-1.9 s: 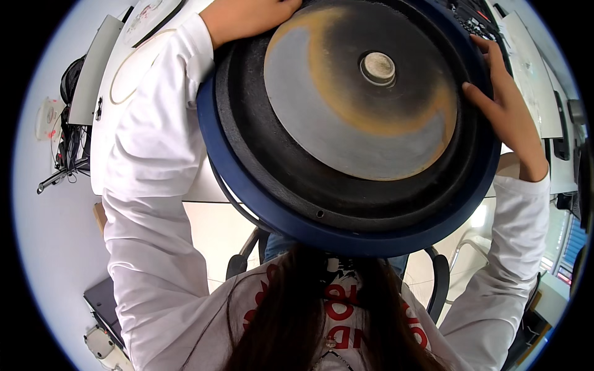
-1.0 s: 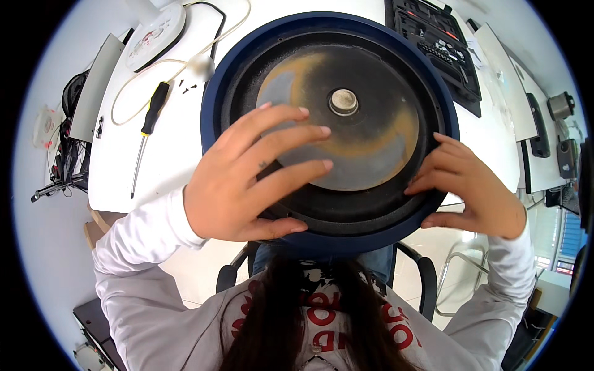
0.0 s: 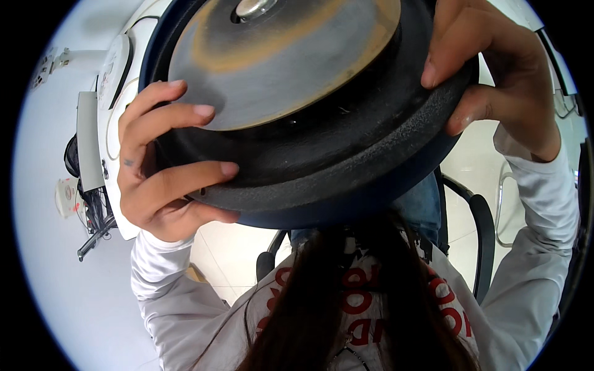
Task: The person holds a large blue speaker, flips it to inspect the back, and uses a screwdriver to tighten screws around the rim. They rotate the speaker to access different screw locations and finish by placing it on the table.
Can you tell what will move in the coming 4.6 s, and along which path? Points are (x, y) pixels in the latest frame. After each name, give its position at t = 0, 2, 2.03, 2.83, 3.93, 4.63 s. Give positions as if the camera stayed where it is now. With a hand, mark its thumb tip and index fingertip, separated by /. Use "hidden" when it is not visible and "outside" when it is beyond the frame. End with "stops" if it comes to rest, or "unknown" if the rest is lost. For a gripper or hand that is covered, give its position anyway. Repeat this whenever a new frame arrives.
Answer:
black round heating plate with scorched metal disc: (292, 70) (250, 8) (250, 6) outside outside (269, 22)
left hand: (246, 226)/(221, 163) (102, 38)/(147, 40) (115, 31)/(151, 37) (111, 0)/(128, 1) outside (152, 1)/outside
right hand: (450, 148)/(435, 92) outside outside outside outside (453, 84)/(452, 39)

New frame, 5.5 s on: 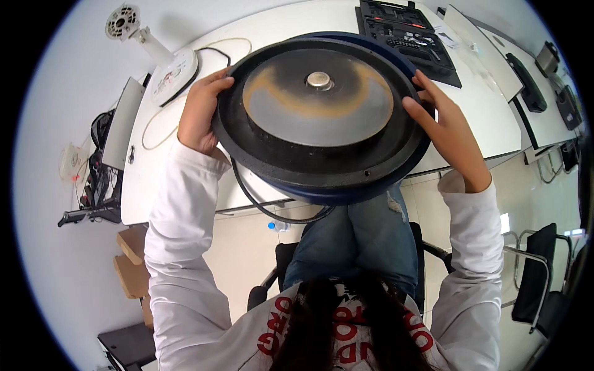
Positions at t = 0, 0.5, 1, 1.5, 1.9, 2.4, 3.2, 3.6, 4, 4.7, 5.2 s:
black round heating plate with scorched metal disc: (318, 107) (321, 104) (319, 102) (316, 104) (318, 102) (319, 102) (322, 107) (326, 106) (326, 106) (327, 105) (331, 108)
dark blue round cooker housing: (325, 122) (325, 122) (325, 122) (325, 122) (325, 122) (325, 122) (325, 122) (339, 109) stops
left hand: (230, 80)/(244, 71) (231, 86)/(235, 68) (232, 90)/(235, 65) (229, 100)/(235, 59) (232, 97)/(237, 60) (239, 85)/(243, 67) (237, 91)/(250, 71) (244, 89)/(251, 67) (245, 89)/(253, 66) (247, 77)/(266, 52) (248, 85)/(262, 60)
right hand: (409, 100)/(416, 74) (402, 108)/(392, 75) (390, 171)/(376, 156) (380, 181)/(369, 169) (382, 176)/(364, 163) (386, 170)/(364, 156) (427, 85)/(435, 61) (431, 93)/(427, 73) (432, 93)/(429, 74) stops

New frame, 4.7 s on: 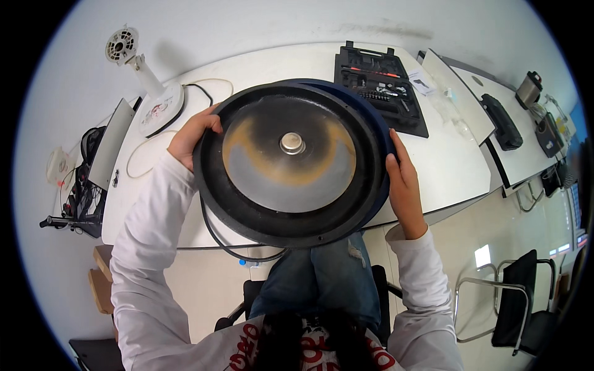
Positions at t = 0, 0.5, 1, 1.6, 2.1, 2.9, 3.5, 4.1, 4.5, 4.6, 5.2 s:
black round heating plate with scorched metal disc: (290, 160) (292, 163) (290, 154) (290, 153) (296, 153) (301, 155) (295, 149) (298, 151) stops
left hand: (220, 131)/(239, 106) (220, 139)/(235, 115) (225, 123)/(240, 105) (244, 104)/(240, 98) (257, 96)/(246, 96) (272, 90)/(252, 91) (275, 86)/(254, 85) (275, 93)/(260, 89) (281, 96)/(258, 96) (270, 96)/(251, 95) (331, 245)/(329, 218)

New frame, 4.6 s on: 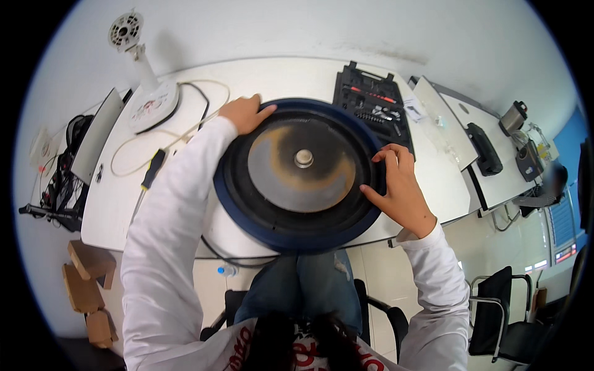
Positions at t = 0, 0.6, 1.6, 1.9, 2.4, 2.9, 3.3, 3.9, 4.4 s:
dark blue round cooker housing: (301, 175) (301, 175) (302, 176) (305, 175) (293, 170) (284, 172) (283, 171) (285, 176) (294, 181)
left hand: (273, 108)/(253, 104) (329, 261)/(330, 236) (330, 253)/(335, 235) (331, 256)/(340, 236) (335, 255)/(347, 234) (348, 273)/(349, 247) (345, 273)/(347, 248) (342, 275)/(349, 250) (326, 258)/(341, 245)
right hand: (363, 187)/(376, 156) (369, 164)/(380, 136) (367, 149)/(384, 133) (369, 149)/(386, 132) (322, 114)/(314, 94) (275, 126)/(269, 117) (282, 122)/(274, 118) (302, 118)/(278, 113) (336, 118)/(317, 108)

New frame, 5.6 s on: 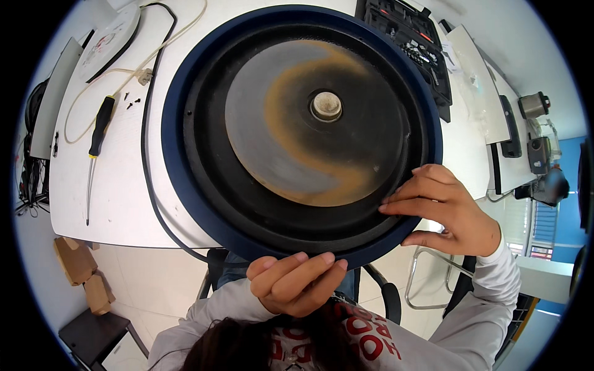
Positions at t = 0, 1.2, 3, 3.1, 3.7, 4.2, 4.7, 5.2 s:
black round heating plate with scorched metal disc: (311, 127) (314, 128) (317, 141) (317, 141) (318, 144) (316, 142) (323, 145) (314, 147)
dark blue round cooker housing: (303, 137) (307, 134) (316, 156) (316, 156) (314, 158) (307, 155) (314, 155) (305, 168)
left hand: (332, 269)/(345, 265) (337, 267)/(348, 264) (285, 257)/(187, 116) (284, 257)/(185, 116) (279, 237)/(199, 132) (299, 245)/(249, 157) (266, 233)/(255, 210) (270, 244)/(255, 217)
right hand: (406, 247)/(391, 210) (392, 246)/(383, 223) (378, 247)/(365, 217) (380, 246)/(364, 216) (375, 243)/(366, 212) (363, 245)/(362, 228) (346, 224)/(332, 223) (377, 238)/(350, 227)

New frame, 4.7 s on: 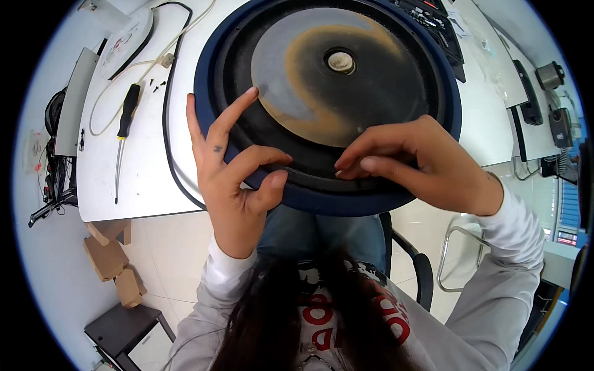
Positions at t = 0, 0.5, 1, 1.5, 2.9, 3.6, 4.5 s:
black round heating plate with scorched metal disc: (334, 88) (326, 92) (332, 94) (334, 93) (350, 81) (328, 82) (334, 81)
dark blue round cooker housing: (328, 100) (320, 112) (326, 113) (328, 113) (356, 93) (335, 91) (321, 98)
left hand: (285, 168)/(278, 161) (287, 172)/(277, 168) (282, 175)/(274, 169) (268, 186)/(270, 171) (318, 224)/(307, 185) (301, 224)/(304, 194) (346, 205)/(349, 193)
right hand: (366, 164)/(353, 165) (399, 179)/(371, 170) (380, 185)/(358, 177) (363, 184)/(339, 179) (356, 193)/(342, 193) (503, 156)/(506, 131) (453, 149)/(458, 133)

